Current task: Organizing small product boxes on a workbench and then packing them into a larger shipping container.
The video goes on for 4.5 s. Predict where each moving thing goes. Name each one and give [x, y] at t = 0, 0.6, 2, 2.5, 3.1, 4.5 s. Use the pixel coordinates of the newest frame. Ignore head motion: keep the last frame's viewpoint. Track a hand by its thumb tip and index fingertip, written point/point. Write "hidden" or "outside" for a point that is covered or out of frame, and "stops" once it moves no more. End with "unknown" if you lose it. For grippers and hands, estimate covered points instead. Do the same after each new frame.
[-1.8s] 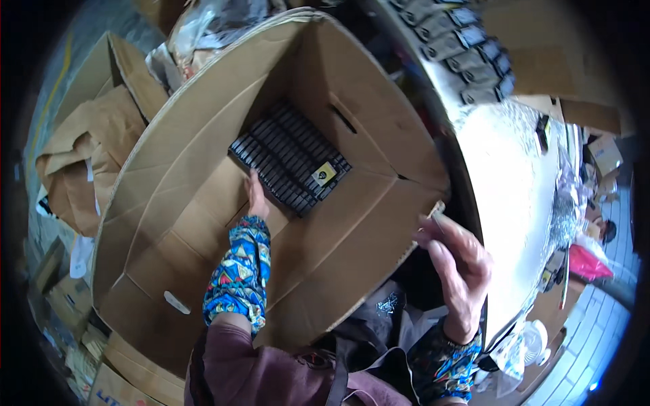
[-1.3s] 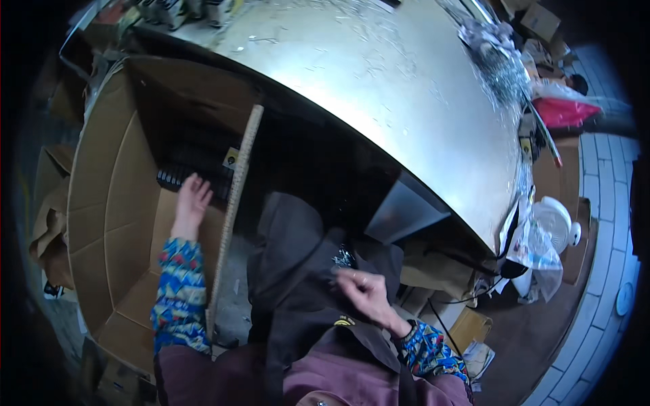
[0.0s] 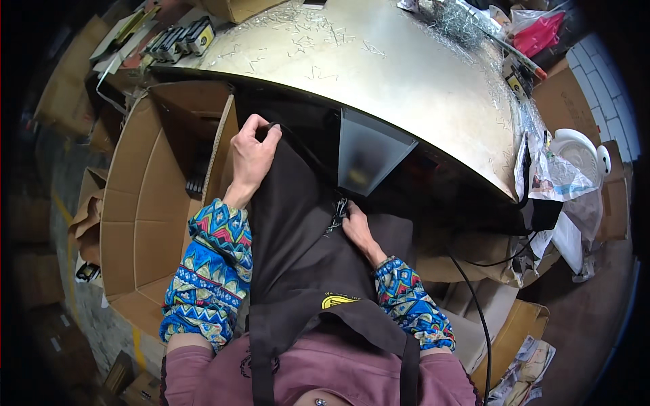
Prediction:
small black and yellow box: [315, 3] [315, 3] [334, 13] [312, 47] [341, 207] [351, 160]
handful of metal pins: [338, 214] [327, 215] [400, 62] [398, 85] [364, 132] hidden
left hand: [275, 127]/[269, 129] [255, 109]/[252, 116] [328, 23]/[325, 10] [298, 35]/[312, 41] [340, 203]/[340, 200] [353, 196]/[339, 158]
right hand: [345, 216]/[347, 200] [334, 193]/[323, 196] [389, 64]/[398, 50] [393, 77]/[398, 57] [353, 119]/[364, 96] [358, 182]/[364, 145]

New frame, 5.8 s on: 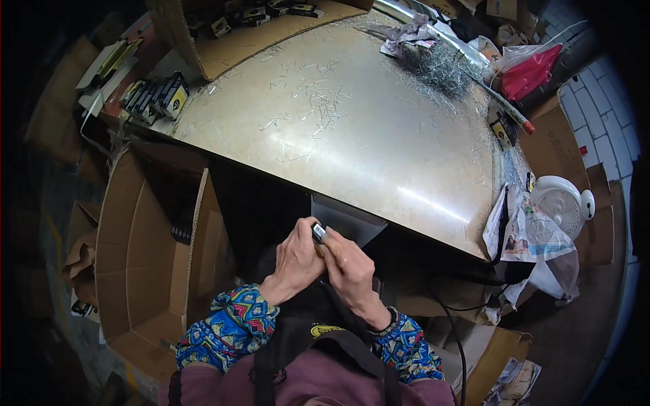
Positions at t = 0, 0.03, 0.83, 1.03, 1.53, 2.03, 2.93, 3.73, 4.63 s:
small black and yellow box: [320, 235] [321, 236] [182, 104] stops
small black and yellow box: hidden hidden hidden hidden [281, 32] [327, 90] [265, 227] [316, 282] [308, 253]
left hand: [327, 250]/[315, 222] [328, 251]/[315, 222] [234, 89]/[231, 70] [248, 45]/[249, 36] [268, 37]/[283, 24] [329, 102]/[327, 81] [261, 209]/[271, 203] [317, 272]/[319, 261] [318, 269]/[297, 225]
right hand: [326, 247]/[326, 236] [328, 248]/[328, 237] [306, 104]/[308, 85] [358, 100]/[362, 85] [395, 124]/[401, 108] [394, 124]/[400, 108] [379, 141]/[376, 128] [361, 234]/[350, 215] [329, 265]/[329, 249]

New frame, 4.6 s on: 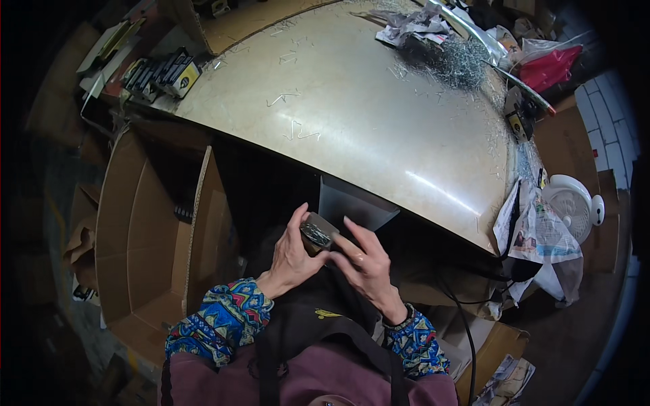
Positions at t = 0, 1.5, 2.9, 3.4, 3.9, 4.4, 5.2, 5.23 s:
small black and yellow box: [316, 235] [331, 214] [334, 215] [415, 153] [183, 83] hidden hidden hidden
pile of small black and yellow boxes: outside outside outside outside outside outside [265, 10] [264, 12]
left hand: [325, 252]/[305, 206] [330, 224]/[323, 203] [338, 223]/[325, 199] [350, 198]/[337, 160] [232, 79]/[231, 55] outside unknown
right hand: [337, 250]/[338, 233] [332, 228]/[338, 211] [341, 217]/[342, 205] [425, 169]/[427, 149] [406, 79]/[405, 62] [418, 39]/[415, 30] outside outside

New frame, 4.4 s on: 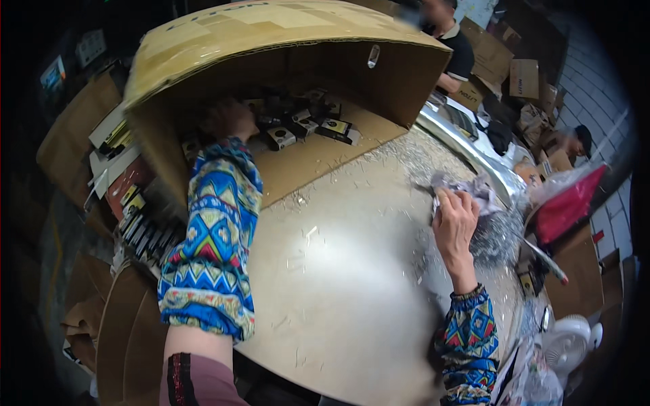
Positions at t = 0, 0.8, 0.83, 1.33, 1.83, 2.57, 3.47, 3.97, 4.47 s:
hand rake with red-tipped handle: [546, 260] [546, 260] [546, 260] [546, 260] [546, 260] [546, 260] [546, 260] [560, 256] [593, 289]
crumpled newspaper: [467, 193] [467, 193] [467, 193] [467, 193] [467, 193] [467, 193] [467, 193] [465, 198] [426, 217]
tangled clump of metal pins: [495, 236] [495, 236] [495, 236] [495, 236] [495, 236] [495, 236] [495, 236] [495, 236] [495, 263]
pile of small black and yellow boxes: [284, 122] [288, 140] [287, 142] [299, 160] [296, 207] [306, 215] [338, 215] stops
right hand: [446, 212]/[444, 199] [360, 112]/[365, 107] [358, 111]/[363, 106] [325, 110]/[319, 104] [318, 141]/[313, 135] [383, 191]/[380, 175] [512, 258]/[512, 256] [550, 240]/[553, 237] [618, 269]/[617, 252]

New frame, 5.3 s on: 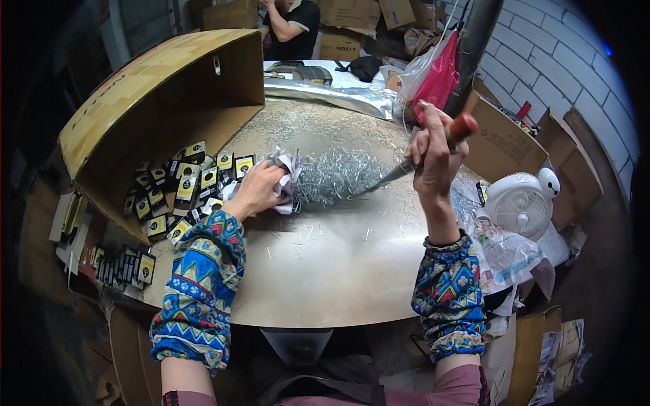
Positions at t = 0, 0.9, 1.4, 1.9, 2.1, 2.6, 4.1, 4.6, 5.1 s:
small black and yellow box: hidden [236, 223] [236, 223] [236, 223] [236, 223] [236, 223] [241, 224] [234, 324] [280, 370]
hand rake with red-tipped handle: [425, 155] [441, 146] [410, 135] [428, 143] [427, 131] [425, 94] [378, 151] [386, 161] [386, 161]
crumpled newspaper: [278, 179] [242, 105] [239, 85] [219, 103] [223, 97] [227, 82] [302, 121] stops
tangled clump of metal pins: [338, 177] [319, 116] [287, 136] [305, 119] [304, 120] [307, 121] [334, 145] stops
left hand: [284, 196]/[285, 176] [252, 117]/[249, 109] [246, 107]/[247, 94] [235, 102]/[233, 101] [240, 107]/[239, 101] [224, 105]/[222, 89] [229, 229]/[245, 212] [226, 303]/[234, 301] [278, 360]/[283, 352]
right hand: [430, 108]/[421, 109] [490, 108]/[472, 100] [441, 77]/[427, 81] [478, 103]/[466, 101] [464, 80]/[458, 77] [465, 25]/[462, 16] [381, 152]/[380, 154] [331, 255]/[330, 240] [294, 270]/[294, 242]

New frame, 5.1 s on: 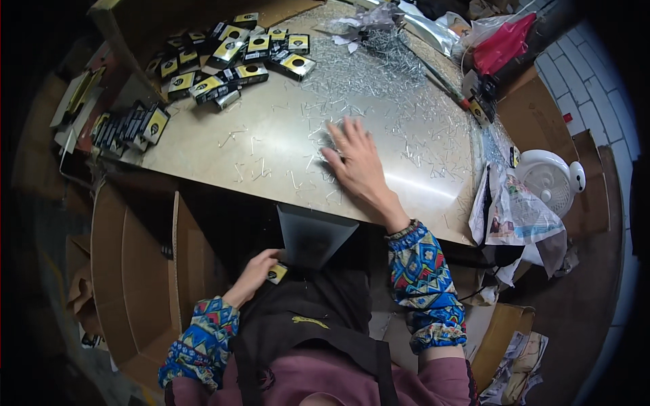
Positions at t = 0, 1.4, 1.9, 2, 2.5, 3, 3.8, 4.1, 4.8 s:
small black and yellow box: [276, 271] [289, 260] [300, 249] [298, 245] [296, 242] [301, 244] [301, 237] [349, 206] hidden
left hand: [274, 261]/[280, 253] [301, 278]/[285, 238] [313, 261]/[291, 216] [312, 261]/[287, 215] [314, 252]/[286, 212] [316, 249]/[299, 224] [309, 240]/[296, 222] [326, 235]/[305, 195] [226, 98]/[210, 71]
right hand: [327, 153]/[333, 125] [308, 258]/[308, 235] [309, 242]/[311, 217] [320, 235]/[326, 212] [313, 246]/[316, 227] [309, 246]/[309, 229] [310, 245]/[310, 233] [362, 215]/[364, 198] [321, 114]/[327, 96]

